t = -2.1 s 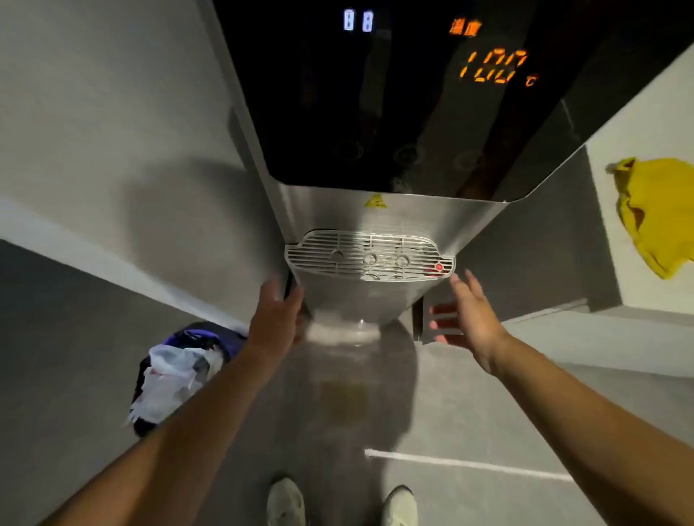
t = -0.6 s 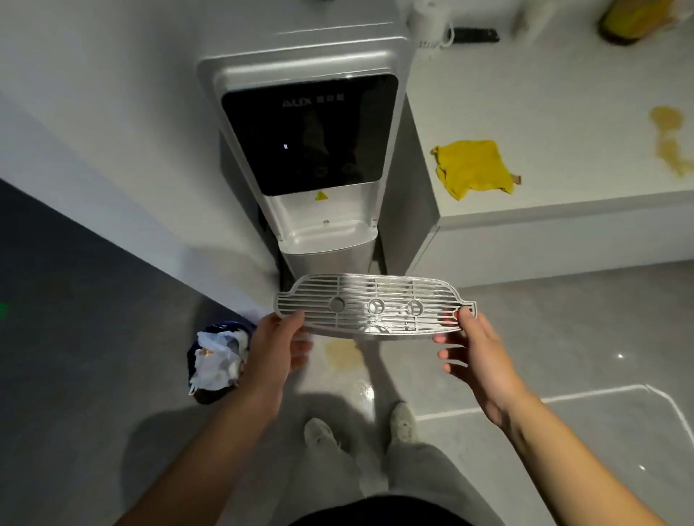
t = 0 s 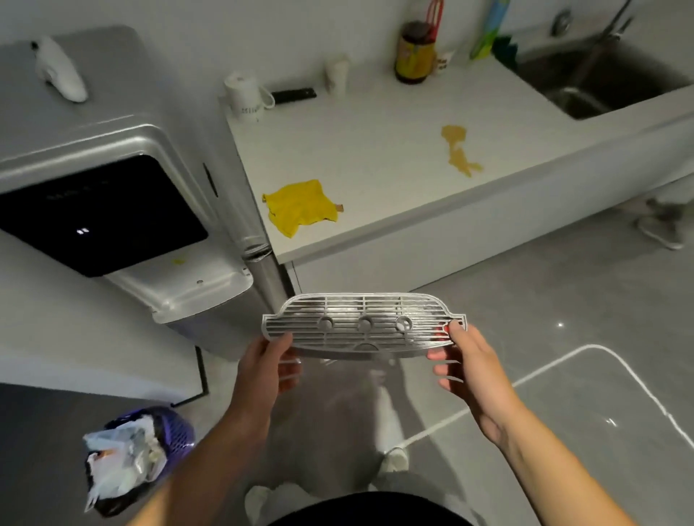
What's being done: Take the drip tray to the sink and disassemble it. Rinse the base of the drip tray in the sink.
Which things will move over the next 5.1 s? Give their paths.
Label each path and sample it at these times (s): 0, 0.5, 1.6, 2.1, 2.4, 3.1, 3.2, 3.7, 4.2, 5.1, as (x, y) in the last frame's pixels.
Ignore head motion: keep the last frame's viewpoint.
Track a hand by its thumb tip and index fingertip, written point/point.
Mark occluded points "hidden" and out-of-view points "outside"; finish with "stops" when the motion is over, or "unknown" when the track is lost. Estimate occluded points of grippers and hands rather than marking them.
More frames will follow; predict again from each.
gray drip tray base: (364, 330) (510, 235) (660, 93) (655, 53) (657, 29) (636, 40) (634, 39) (619, 45) (615, 53) (621, 38)
slotted drip tray grid with red float: (364, 323) (513, 228) (666, 86) (661, 45) (663, 20) (654, 19) (650, 20) (635, 24) (658, 4) (679, 22)
left hand: (285, 335)/(292, 341) (442, 227)/(440, 240) (608, 93)/(599, 105) (612, 56)/(602, 65) (606, 38)/(616, 39) (607, 40)/(604, 49) (605, 40)/(601, 49) (588, 47)/(582, 60) (586, 53)/(584, 61) (604, 31)/(591, 45)
right hand: (448, 325)/(435, 336) (586, 251)/(568, 259) outside outside/(692, 59) (692, 24)/(686, 28) (655, 27)/(642, 31) (648, 31)/(637, 35) (633, 34)/(625, 34) (652, 21)/(656, 22) (661, 43)/(662, 44)

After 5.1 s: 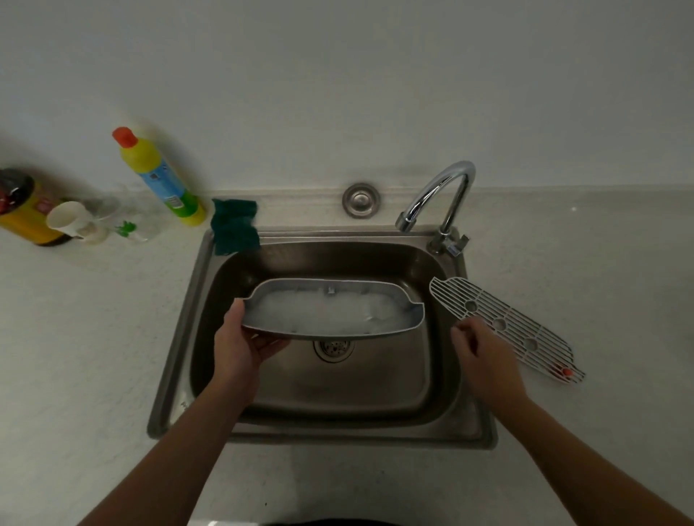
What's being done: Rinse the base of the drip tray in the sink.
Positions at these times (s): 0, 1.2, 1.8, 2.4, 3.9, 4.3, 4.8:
gray drip tray base: (332, 308) (313, 300) (352, 273) (371, 273) (351, 284) (358, 283) (337, 277)
chrome faucet handle: (462, 243) (462, 243) (450, 238) (447, 244) stops
left hand: (242, 301)/(261, 302) (245, 283)/(252, 284) (271, 270)/(289, 273) (292, 273)/(318, 279) (282, 297)/(296, 301) (311, 311)/(325, 305) (262, 286)/(265, 272)
right hand: (453, 334)/(452, 339) (429, 277)/(435, 265) (448, 242)/(452, 248) (446, 246)/(442, 274) (418, 253)/(419, 273) (400, 262)/(414, 242) (418, 261)/(408, 257)

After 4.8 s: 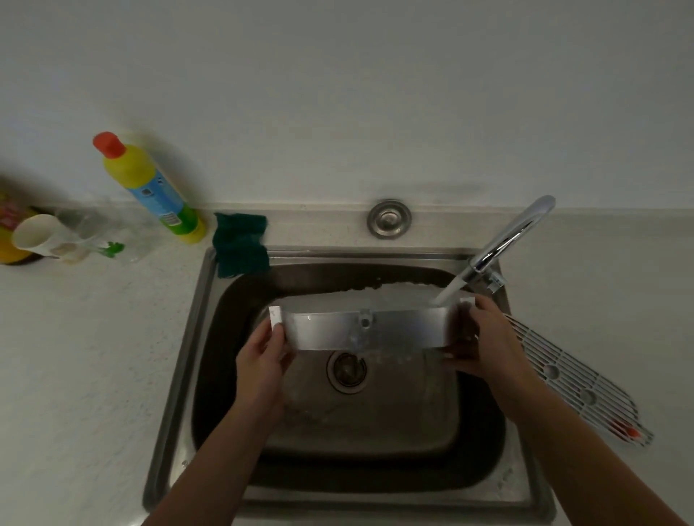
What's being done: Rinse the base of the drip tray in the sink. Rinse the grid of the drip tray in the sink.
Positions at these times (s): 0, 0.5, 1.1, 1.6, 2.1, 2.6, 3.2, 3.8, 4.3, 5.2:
gray drip tray base: (371, 321) (380, 324) (339, 316) (331, 318) (335, 339) (236, 344) (120, 337) (131, 336) stops
slotted drip tray grid with red float: (557, 375) (557, 375) (557, 375) (557, 375) (519, 363) (463, 450) (247, 398) (261, 389) (366, 350) (415, 305)
left hand: (279, 327)/(283, 310) (281, 331)/(307, 335) (276, 299)/(262, 289) (348, 350)/(341, 292) (354, 375)/(343, 320) (201, 388)/(145, 382) (71, 404)/(34, 420) (147, 380)/(106, 360) (284, 325)/(291, 313) (324, 300)/(332, 289)
right hand: (467, 303)/(453, 297) (456, 301)/(449, 283) (452, 326)/(443, 297) (484, 289)/(473, 284) (477, 348)/(472, 313) (417, 317)/(415, 310) (368, 371)/(354, 359) (374, 368)/(367, 350) (475, 321)/(476, 313) (516, 292)/(508, 296)

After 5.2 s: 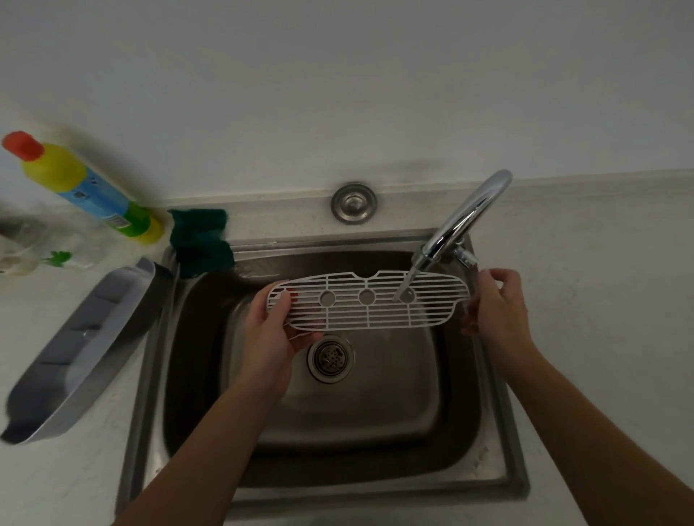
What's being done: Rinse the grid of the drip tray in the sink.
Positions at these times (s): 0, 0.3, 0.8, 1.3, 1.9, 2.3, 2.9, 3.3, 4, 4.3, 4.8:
slotted drip tray grid with red float: (367, 299) (373, 293) (360, 304) (328, 311) (395, 300) (336, 311) (336, 328) (338, 314) (332, 326) (311, 330) (280, 383)
left hand: (285, 295)/(293, 284) (291, 291)/(295, 276) (279, 317)/(288, 309) (252, 342)/(261, 330) (320, 301)/(324, 290) (314, 302)/(321, 297) (309, 316)/(322, 315) (275, 325)/(277, 314) (252, 346)/(261, 333) (231, 351)/(240, 340) (208, 395)/(214, 385)
right hand: (483, 272)/(477, 276) (470, 267)/(452, 287) (454, 301)/(445, 291) (419, 277)/(412, 281) (489, 318)/(484, 301) (416, 342)/(417, 328) (386, 270)/(384, 271) (421, 290)/(412, 284) (435, 303)/(416, 293) (449, 268)/(441, 259) (408, 378)/(403, 374)

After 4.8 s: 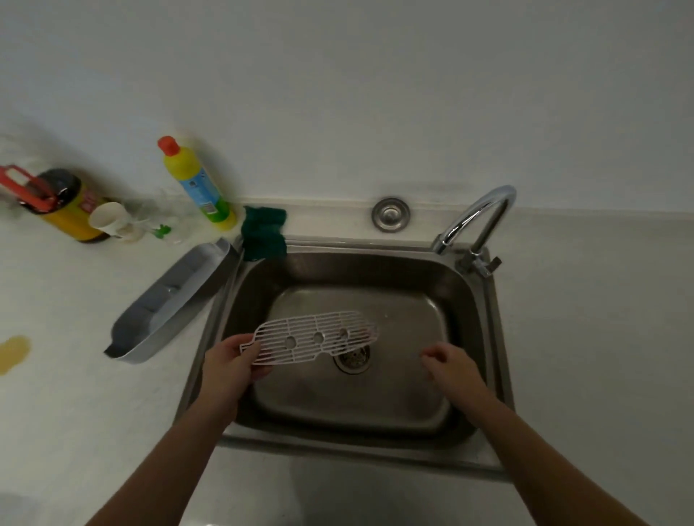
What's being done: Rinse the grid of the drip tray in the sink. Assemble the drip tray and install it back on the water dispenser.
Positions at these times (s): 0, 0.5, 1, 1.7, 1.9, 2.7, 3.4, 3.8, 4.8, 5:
gray drip tray base: (173, 299) (173, 299) (173, 299) (173, 299) (172, 299) (172, 304) (117, 351) outside outside outside
slotted drip tray grid with red float: (317, 336) (300, 360) (225, 329) (174, 289) (172, 294) (171, 298) (116, 345) outside outside outside
left hand: (258, 343)/(263, 338) (231, 383)/(234, 374) (144, 369)/(157, 359) (142, 344)/(116, 330) (132, 347)/(105, 326) (100, 330)/(107, 338) (23, 379)/(45, 376) outside outside outside
right hand: (422, 361)/(417, 357) (405, 385)/(404, 382) (291, 328)/(298, 273) (220, 262)/(218, 235) (218, 271)/(221, 244) (217, 270)/(231, 272) (184, 324)/(199, 324) (67, 435)/(75, 435) outside outside

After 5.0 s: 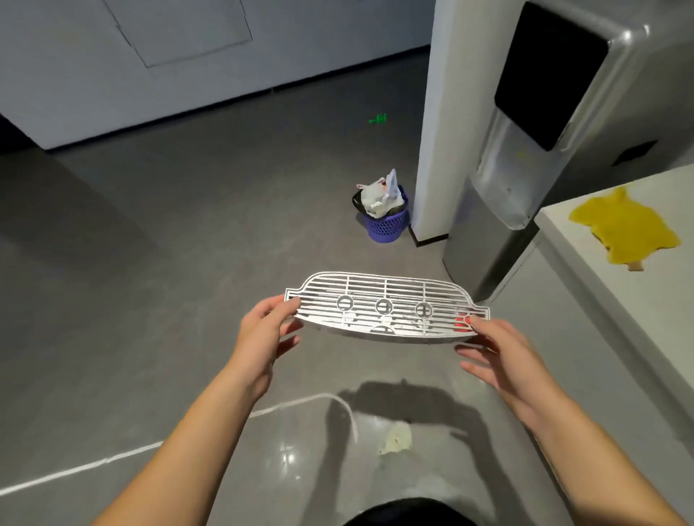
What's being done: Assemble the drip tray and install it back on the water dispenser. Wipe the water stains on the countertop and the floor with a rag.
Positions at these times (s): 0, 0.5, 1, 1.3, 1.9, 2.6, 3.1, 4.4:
gray drip tray base: (385, 311) (415, 165) (460, 148) (485, 171) (495, 178) (498, 178) (497, 174) (586, 152)
slotted drip tray grid with red float: (385, 306) (416, 152) (461, 139) (487, 165) (497, 173) (499, 175) (498, 172) (591, 150)
yellow rag: (625, 227) (625, 227) (625, 227) (625, 227) (625, 227) (625, 227) (625, 227) outside
left hand: (296, 300)/(298, 299) (365, 155)/(365, 156) (431, 135)/(434, 138) (462, 158)/(464, 158) (472, 165)/(468, 172) (475, 165)/(470, 173) (477, 161)/(472, 169) outside
right hand: (468, 321)/(465, 324) (472, 201)/(469, 205) (489, 187)/(487, 191) (509, 210)/(503, 213) (522, 216)/(512, 215) (524, 218)/(514, 219) (524, 212)/(512, 218) outside

